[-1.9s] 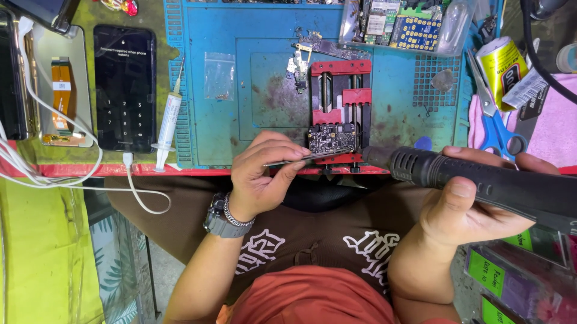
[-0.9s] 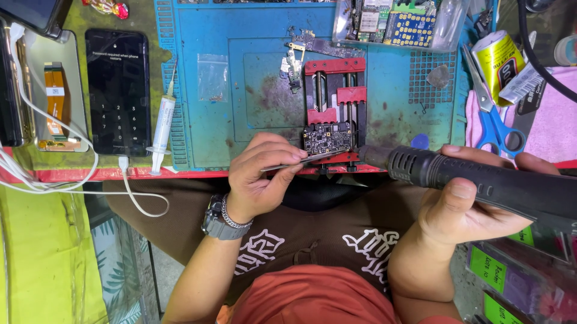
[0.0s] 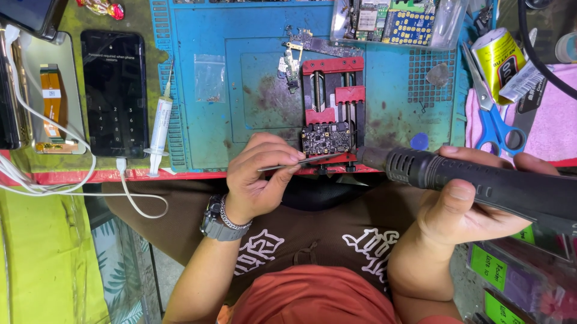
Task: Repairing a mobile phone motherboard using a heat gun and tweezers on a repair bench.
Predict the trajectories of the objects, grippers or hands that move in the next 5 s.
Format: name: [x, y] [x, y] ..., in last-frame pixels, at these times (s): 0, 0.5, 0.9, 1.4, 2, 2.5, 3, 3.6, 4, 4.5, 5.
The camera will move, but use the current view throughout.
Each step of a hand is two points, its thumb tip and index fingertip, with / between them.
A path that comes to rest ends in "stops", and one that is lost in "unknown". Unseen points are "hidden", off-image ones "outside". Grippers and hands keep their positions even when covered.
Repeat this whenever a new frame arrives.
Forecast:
black heat gun: [489, 185] [484, 182] [480, 187] [478, 192] [445, 122] [455, 131] [465, 136] [460, 135] [455, 135] [451, 143] [458, 146]
metal tweezers: [298, 162] [282, 169] [266, 172] [284, 165] [283, 165] [277, 164] [265, 172] [291, 165] stops
left hand: [296, 165]/[295, 161] [278, 172]/[276, 170] [265, 176]/[261, 173] [285, 168]/[282, 162] [285, 168]/[281, 163] [275, 168]/[272, 163] [264, 172]/[262, 171] [290, 169]/[286, 165] stops
right hand: [457, 183]/[520, 164] [455, 181]/[510, 160] [449, 187]/[502, 165] [447, 188]/[510, 170] [413, 119]/[479, 86] [419, 125]/[486, 98] [424, 134]/[488, 101] [416, 134]/[477, 104] [418, 132]/[478, 96] [415, 142]/[483, 117] [420, 145]/[489, 115]

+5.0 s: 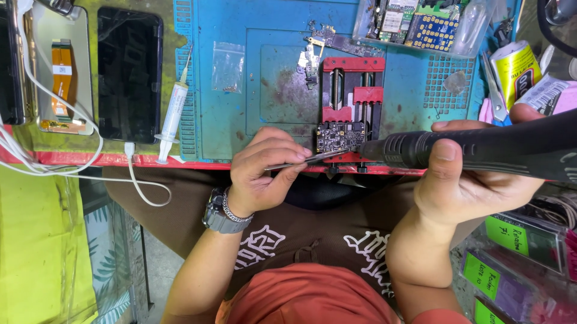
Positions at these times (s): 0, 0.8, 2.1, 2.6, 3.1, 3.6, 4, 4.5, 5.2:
black heat gun: [485, 149] [491, 150] [485, 143] [456, 114] [473, 128] [483, 137] [481, 139] [479, 140] [492, 146]
right hand: [447, 145]/[518, 120] [454, 146]/[525, 122] [447, 138]/[512, 119] [417, 107]/[487, 71] [433, 120]/[497, 92] [443, 132]/[500, 108] [442, 135]/[505, 105] [440, 135]/[505, 105] [453, 141]/[523, 117]

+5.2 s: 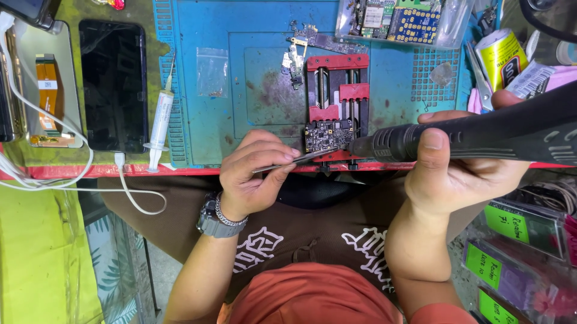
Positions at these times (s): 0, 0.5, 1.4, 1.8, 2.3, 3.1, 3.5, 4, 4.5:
black heat gun: [473, 138] [481, 141] [469, 151] [470, 156] [465, 159] [461, 157] [468, 157] [466, 155] [463, 154]
right hand: [435, 135]/[502, 107] [441, 138]/[506, 120] [426, 149]/[493, 128] [431, 155]/[502, 131] [433, 162]/[499, 138] [430, 157]/[494, 133] [438, 160]/[504, 130] [431, 158]/[498, 127] [431, 155]/[497, 130]

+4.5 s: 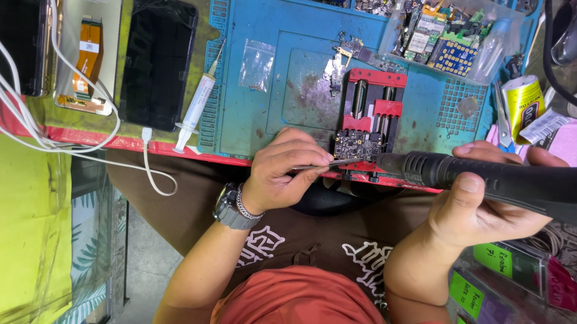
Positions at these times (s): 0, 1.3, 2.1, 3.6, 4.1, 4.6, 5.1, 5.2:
black heat gun: [501, 181] [485, 154] [516, 161] [507, 140] [519, 158] [537, 175] [534, 183] [532, 184]
metal tweezers: [326, 164] [322, 163] [233, 214] [316, 193] [313, 183] [336, 178] [338, 172] [337, 171]
left hand: [327, 168]/[327, 164] [322, 167]/[322, 164] [233, 221]/[225, 215] [316, 189]/[315, 185] [311, 186]/[309, 182] [340, 180]/[339, 177] [335, 177]/[337, 172] [335, 176]/[336, 171]
right hand: [472, 177]/[535, 164] [452, 149]/[515, 132] [455, 164]/[511, 134] [440, 147]/[493, 118] [443, 158]/[503, 127] [460, 164]/[520, 141] [482, 174]/[530, 156] [482, 177]/[528, 159]

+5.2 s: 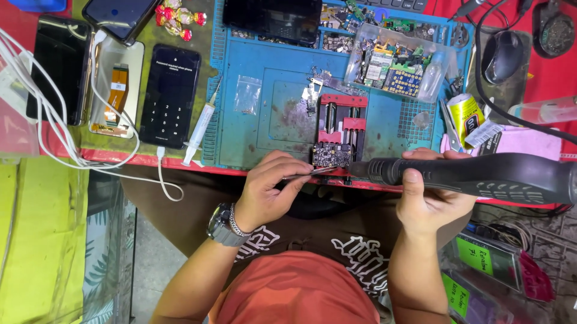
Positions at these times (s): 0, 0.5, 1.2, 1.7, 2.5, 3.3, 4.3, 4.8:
black heat gun: [448, 175] [453, 184] [434, 217] [425, 234] [413, 245] [414, 247] [413, 249] [409, 251]
right hand: [413, 171]/[446, 156] [424, 180]/[456, 168] [406, 210]/[448, 201] [393, 229]/[441, 225] [390, 237]/[432, 240] [387, 238]/[431, 242] [385, 239]/[431, 244] [380, 240]/[426, 247]

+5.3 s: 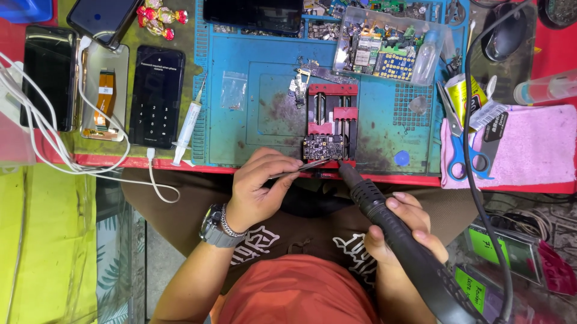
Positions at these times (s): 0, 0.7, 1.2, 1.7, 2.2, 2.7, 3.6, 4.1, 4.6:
metal tweezers: [298, 169] [297, 168] [298, 167] [295, 168] [286, 184] [286, 185] [285, 181] [288, 171] [295, 162]
left hand: [297, 173]/[297, 168] [297, 171]/[297, 167] [298, 171]/[298, 167] [294, 172]/[295, 168] [281, 189]/[284, 184] [281, 190]/[284, 186] [281, 184]/[282, 181] [285, 175]/[285, 172] [293, 165]/[292, 161]

